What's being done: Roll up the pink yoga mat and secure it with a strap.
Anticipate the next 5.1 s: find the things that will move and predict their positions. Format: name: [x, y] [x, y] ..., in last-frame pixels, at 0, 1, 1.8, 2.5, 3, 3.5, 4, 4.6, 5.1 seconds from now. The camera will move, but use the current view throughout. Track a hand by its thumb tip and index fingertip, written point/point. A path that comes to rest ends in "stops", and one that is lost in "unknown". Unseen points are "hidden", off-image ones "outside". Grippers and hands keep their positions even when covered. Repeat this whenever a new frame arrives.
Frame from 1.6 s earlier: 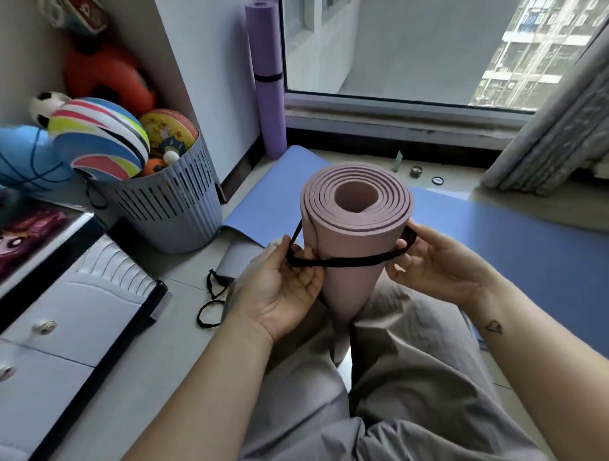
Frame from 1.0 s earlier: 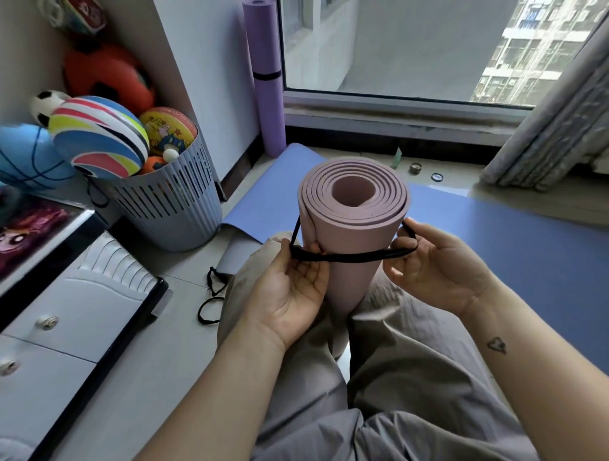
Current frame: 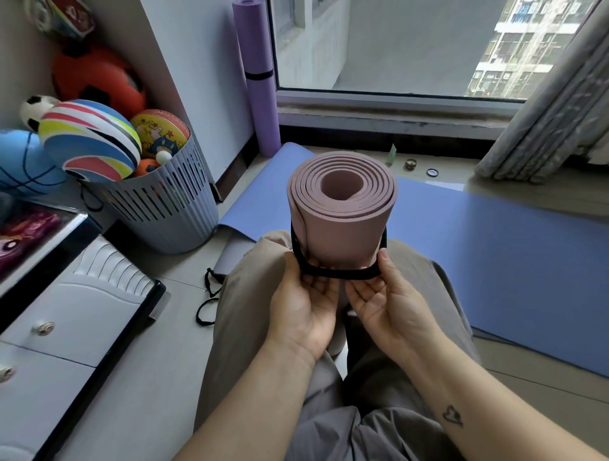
pink yoga mat: [341, 236] [335, 231] [336, 231] [332, 252] [325, 235] [330, 243] [329, 176] [285, 56] [271, 75]
black elastic strap: [341, 274] [333, 263] [335, 266] [329, 300] [326, 297] [329, 305] [323, 233] [279, 95] [270, 103]
left hand: [296, 248]/[315, 247] [286, 216]/[283, 230] [291, 223]/[288, 215] [295, 270]/[287, 270] [290, 259]/[296, 260] [303, 269]/[307, 262] [297, 97]/[310, 106] [293, 57]/[264, 38] [269, 60]/[254, 56]
right hand: [375, 248]/[361, 248] [382, 208]/[382, 216] [367, 230]/[369, 226] [355, 263]/[351, 257] [349, 256]/[347, 256] [373, 210]/[365, 128] [350, 162]/[351, 113] [286, 88]/[293, 67] [271, 84]/[274, 68]

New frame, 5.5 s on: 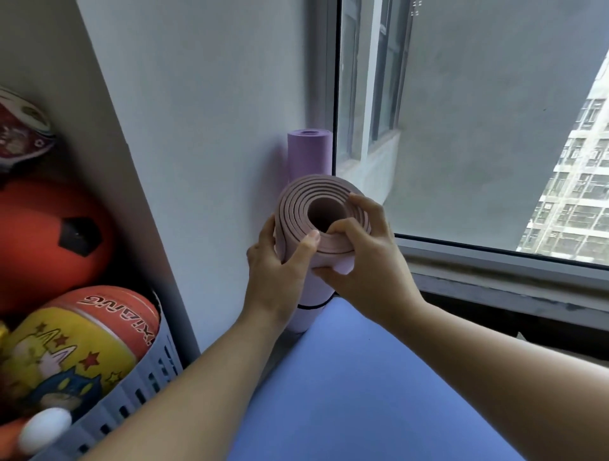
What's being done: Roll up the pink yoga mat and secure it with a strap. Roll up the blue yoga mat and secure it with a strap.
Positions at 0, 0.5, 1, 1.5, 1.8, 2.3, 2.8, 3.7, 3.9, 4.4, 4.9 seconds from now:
pink yoga mat: [321, 252] [295, 247] [295, 225] [284, 213] [291, 201] [291, 200] [289, 204] [281, 300] stops
black elastic strap: [313, 306] [298, 292] [300, 262] [287, 246] [292, 240] [291, 243] [284, 242] stops
blue yoga mat: [357, 394] [357, 394] [357, 394] [357, 394] [357, 394] [357, 394] [357, 394] [357, 394] [357, 394] outside outside
left hand: [318, 225]/[300, 205] [282, 205]/[253, 199] [287, 183]/[275, 167] [276, 169]/[259, 138] [279, 151]/[269, 128] [279, 150]/[272, 137] [278, 154]/[259, 130] [215, 437]/[221, 425] outside outside outside
right hand: [314, 267]/[326, 230] [285, 243]/[301, 198] [295, 194]/[303, 161] [275, 172]/[278, 141] [281, 155]/[287, 138] [281, 152]/[288, 141] [290, 169]/[300, 127] outside/[275, 456] outside outside outside

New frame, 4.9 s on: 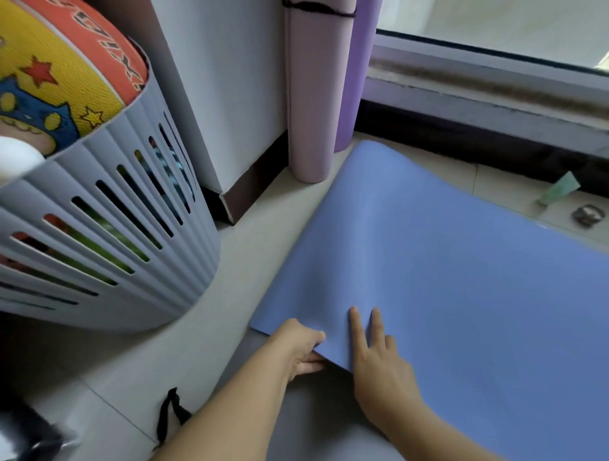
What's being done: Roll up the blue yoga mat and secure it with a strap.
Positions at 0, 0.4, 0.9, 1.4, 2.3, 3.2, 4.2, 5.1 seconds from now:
blue yoga mat: [447, 295] [467, 299] [543, 306] outside outside outside outside outside
left hand: [321, 340]/[324, 332] [334, 333]/[326, 335] [343, 262]/[316, 297] unknown
right hand: [371, 363]/[358, 301] [387, 360]/[372, 300] [506, 359]/[474, 273] unknown

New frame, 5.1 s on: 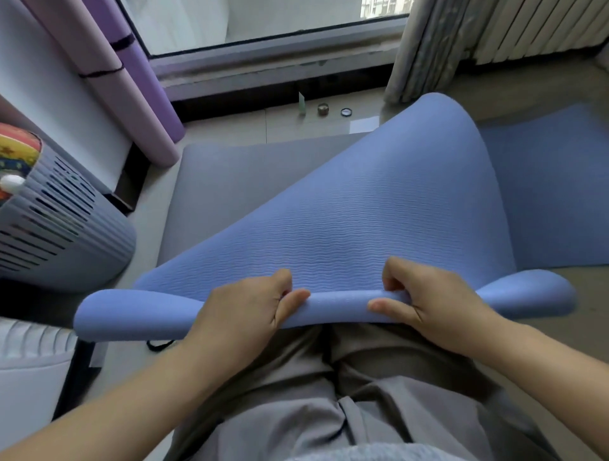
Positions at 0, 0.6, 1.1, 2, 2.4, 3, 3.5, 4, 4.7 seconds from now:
blue yoga mat: [362, 233] [363, 221] [374, 212] [371, 196] [375, 193] [369, 190] [363, 179] [370, 175] [396, 205]
left hand: [308, 285]/[280, 295] [316, 320]/[300, 287] [309, 281]/[297, 278] [318, 266]/[292, 259] [316, 245]/[306, 238] [308, 248]/[313, 233] [306, 211]/[309, 203] [316, 212]/[310, 196] [341, 253]/[314, 260]
right hand: [371, 306]/[396, 294] [370, 252]/[401, 268] [396, 295]/[401, 280] [380, 247]/[392, 239] [374, 261]/[372, 238] [357, 250]/[364, 224] [358, 222]/[372, 221] [349, 236]/[355, 194] [370, 307]/[382, 254]

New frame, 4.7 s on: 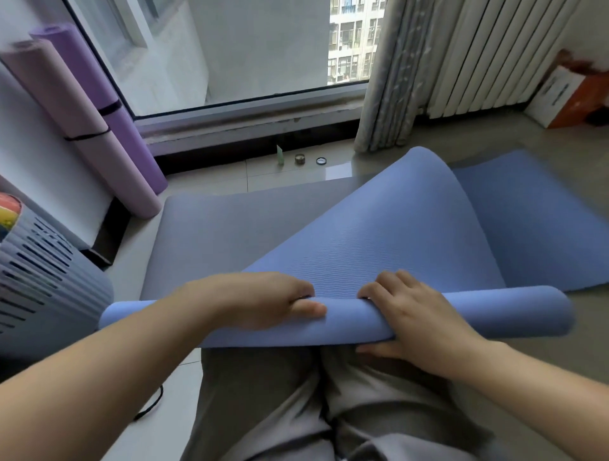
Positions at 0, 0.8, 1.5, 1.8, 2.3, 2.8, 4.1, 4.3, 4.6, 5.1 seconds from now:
blue yoga mat: [371, 257] [362, 246] [338, 196] [326, 200] [359, 268] [344, 252] [347, 249] [351, 265] [347, 266] [357, 252]
left hand: [325, 305]/[300, 313] [319, 317]/[318, 287] [264, 205]/[291, 176] [241, 218]/[278, 191] [279, 355]/[304, 321] [284, 320]/[309, 276] [300, 353]/[318, 317] [311, 360]/[321, 306] [297, 360]/[309, 310] [299, 324]/[319, 272]
right hand: [356, 357]/[363, 303] [342, 322]/[346, 275] [349, 226]/[352, 188] [329, 239]/[335, 202] [351, 380]/[341, 316] [338, 337]/[326, 284] [350, 351]/[335, 310] [349, 364]/[330, 328] [344, 362]/[334, 302] [343, 336]/[328, 283]

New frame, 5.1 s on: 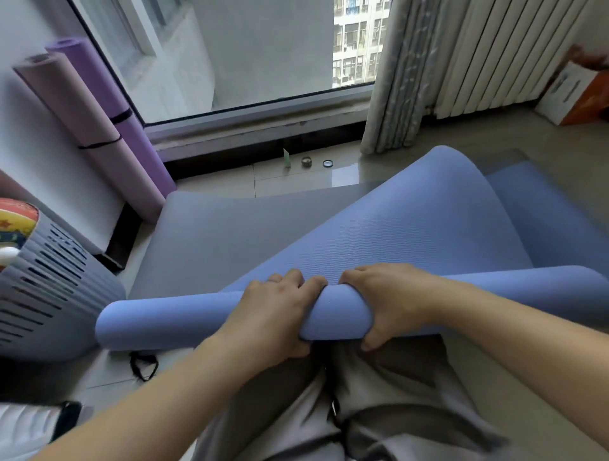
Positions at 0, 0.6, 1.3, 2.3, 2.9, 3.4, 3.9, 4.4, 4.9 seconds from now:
blue yoga mat: [366, 257] [341, 258] [272, 174] [325, 277] [327, 259] [323, 225] [290, 134] [277, 194] [325, 296]
left hand: [310, 329]/[329, 276] [287, 314]/[308, 255] [207, 171]/[226, 133] [294, 327]/[307, 268] [293, 296]/[311, 237] [288, 256]/[295, 209] [230, 116]/[247, 62] [220, 197]/[238, 156] [288, 343]/[311, 287]
right hand: [354, 341]/[338, 287] [356, 300]/[341, 260] [290, 198]/[279, 142] [345, 330]/[325, 274] [343, 299]/[329, 251] [356, 260]/[339, 202] [326, 112]/[319, 66] [314, 212]/[302, 158] [356, 355]/[344, 300]

